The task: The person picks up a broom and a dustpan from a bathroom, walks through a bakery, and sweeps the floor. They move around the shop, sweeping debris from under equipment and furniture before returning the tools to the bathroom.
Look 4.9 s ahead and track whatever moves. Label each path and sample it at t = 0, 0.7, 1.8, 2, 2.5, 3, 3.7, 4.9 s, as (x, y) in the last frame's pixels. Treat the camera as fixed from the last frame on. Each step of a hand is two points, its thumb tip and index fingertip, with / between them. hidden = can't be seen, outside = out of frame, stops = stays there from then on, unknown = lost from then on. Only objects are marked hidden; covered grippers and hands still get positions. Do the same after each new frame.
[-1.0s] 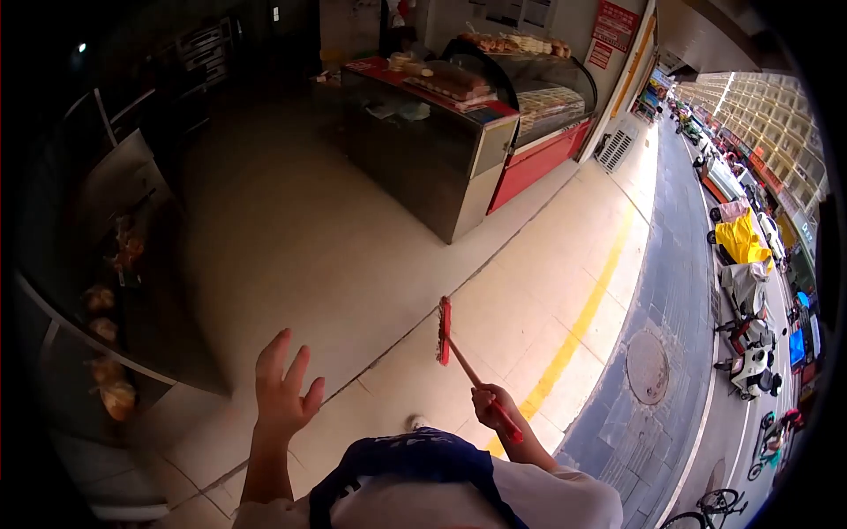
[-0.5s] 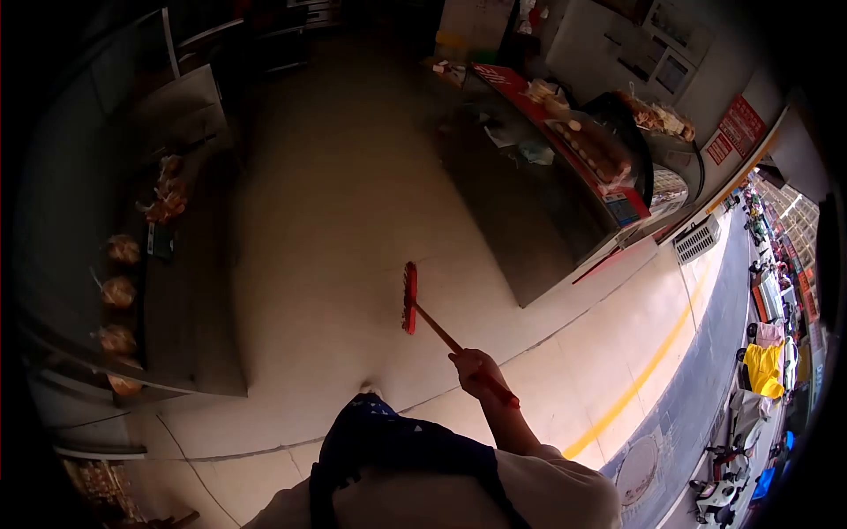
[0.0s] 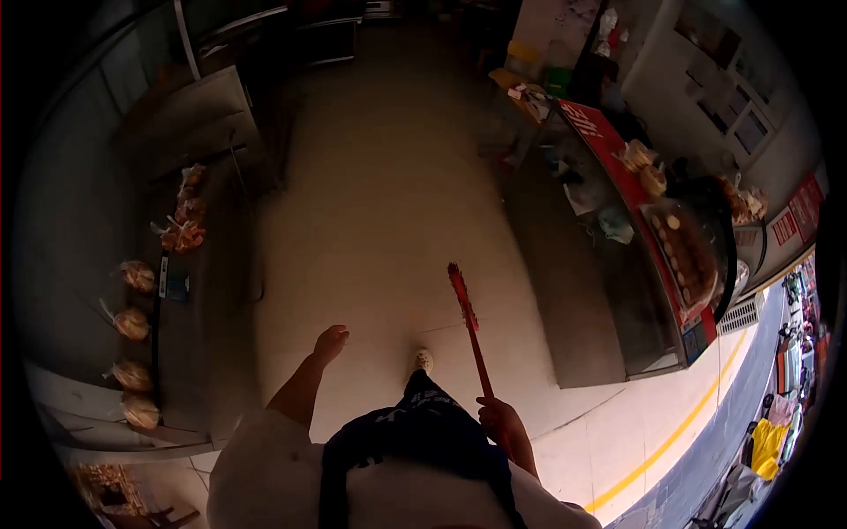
red long-handled broom: (476, 354) (429, 122) (406, 34) (409, 33) (417, 16) (416, 10) (417, 3) outside
left hand: (346, 334)/(343, 329) (336, 273)/(330, 280) (358, 100)/(354, 105) (375, 42)/(374, 45) (382, 61)/(380, 64) (387, 32)/(385, 34) (385, 35)/(384, 36) (394, 14)/(393, 15)
right hand: (484, 399)/(482, 402) (453, 136)/(447, 136) (419, 35)/(417, 36) (423, 35)/(419, 36) (427, 16)/(425, 17) (426, 10)/(424, 10) (422, 3)/(422, 3) outside

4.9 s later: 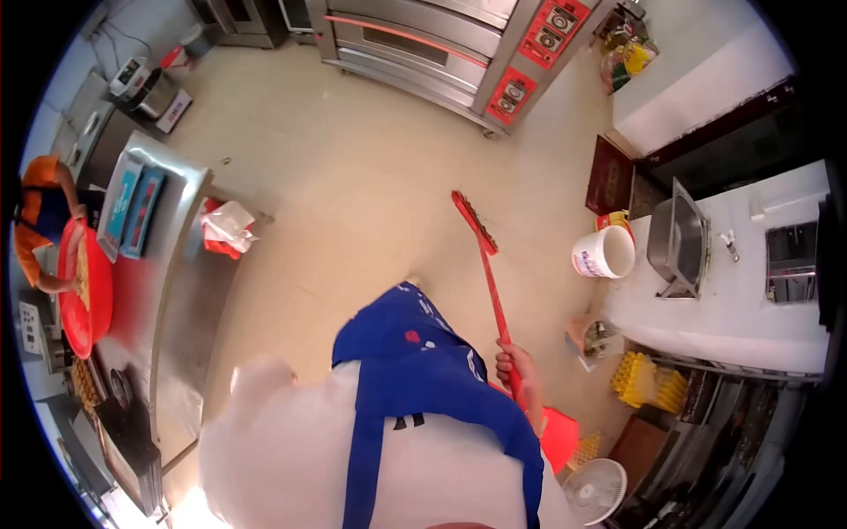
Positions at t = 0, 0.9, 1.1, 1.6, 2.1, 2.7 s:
red long-handled broom: (495, 300) (643, 147) (656, 136) (689, 153) (712, 187) (718, 236)
left hand: (286, 359)/(281, 361) (465, 164)/(454, 170) (496, 136)/(487, 139) (640, 80)/(637, 83) (626, 105)/(620, 104) (681, 138)/(677, 138)
right hand: (505, 348)/(501, 344) (650, 163)/(647, 163) (660, 148)/(657, 147) (688, 158)/(687, 158) (715, 191)/(714, 191) (726, 247)/(723, 248)

